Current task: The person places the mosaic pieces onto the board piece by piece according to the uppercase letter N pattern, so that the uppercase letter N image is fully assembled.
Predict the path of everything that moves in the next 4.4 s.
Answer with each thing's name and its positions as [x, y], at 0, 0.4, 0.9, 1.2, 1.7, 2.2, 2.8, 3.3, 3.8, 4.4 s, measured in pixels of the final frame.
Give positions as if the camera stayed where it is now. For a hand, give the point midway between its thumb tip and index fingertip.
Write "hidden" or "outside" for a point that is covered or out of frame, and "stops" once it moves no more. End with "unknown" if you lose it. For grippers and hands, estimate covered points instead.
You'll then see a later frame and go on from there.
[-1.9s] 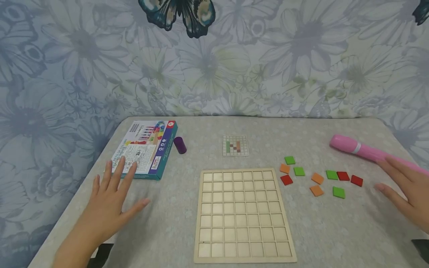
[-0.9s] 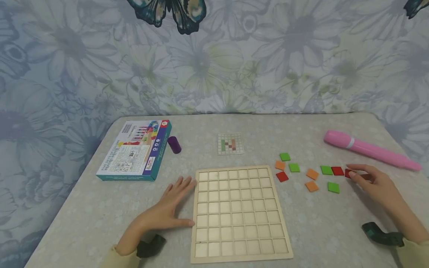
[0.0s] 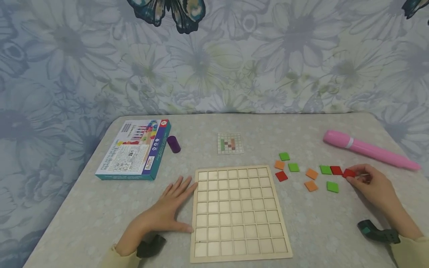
red square tile: [349, 173] [350, 171] [297, 164] [248, 187] [223, 216] [226, 223] [252, 228] stops
right hand: [342, 174] [347, 169] [295, 163] [246, 185] [219, 212] [221, 219] [247, 224] [247, 228] [247, 228] [280, 188]

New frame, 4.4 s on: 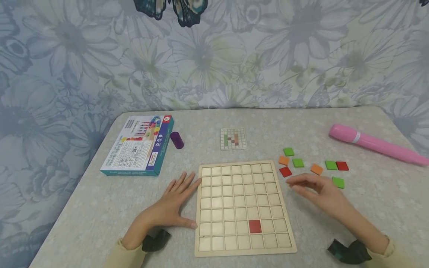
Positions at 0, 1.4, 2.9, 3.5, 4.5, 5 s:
red square tile: [342, 166] [341, 167] [330, 162] [254, 195] [241, 214] [240, 214]
right hand: [285, 184] [337, 167] [324, 162] [246, 197] [233, 216] [242, 201]

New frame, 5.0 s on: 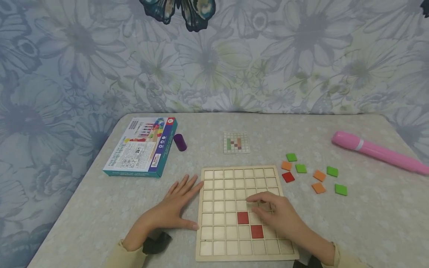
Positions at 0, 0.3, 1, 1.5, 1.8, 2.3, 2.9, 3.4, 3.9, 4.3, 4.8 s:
red square tile: [288, 177] [288, 177] [289, 179] [289, 180] [289, 180] [280, 173] [234, 195] [231, 202] [230, 206] stops
right hand: [245, 205] [277, 178] [281, 179] [281, 180] [281, 180] [271, 173] [225, 196] [221, 203] [222, 202] [237, 184] [323, 174]

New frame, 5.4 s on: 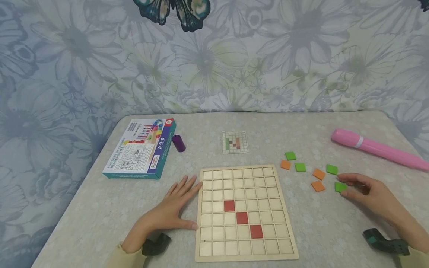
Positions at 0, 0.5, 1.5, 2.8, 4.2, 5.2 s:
green square tile: [340, 187] [339, 186] [319, 177] [255, 213] [219, 229] [218, 233]
right hand: [332, 183] [331, 183] [313, 175] [247, 212] [212, 231] [215, 228]

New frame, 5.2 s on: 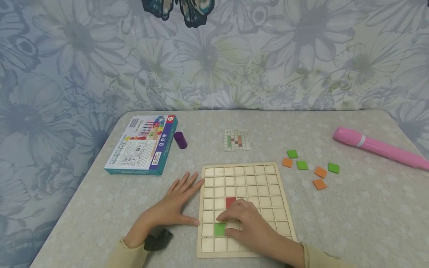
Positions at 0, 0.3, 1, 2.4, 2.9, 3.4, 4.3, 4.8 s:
green square tile: [333, 168] [333, 168] [332, 168] [286, 155] [223, 196] [220, 212] [219, 217] [219, 217]
right hand: [216, 225] [245, 195] [329, 164] [280, 156] [217, 196] [212, 213] [229, 186] [298, 160]

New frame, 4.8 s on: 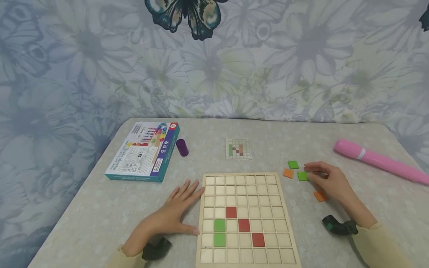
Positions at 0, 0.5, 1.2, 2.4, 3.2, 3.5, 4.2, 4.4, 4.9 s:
green square tile: [302, 176] [303, 175] [300, 169] [221, 209] [220, 213] stops
right hand: [299, 170] [297, 174] [295, 167] [215, 210] [216, 210] [226, 191] [286, 163] [286, 163] [281, 157]

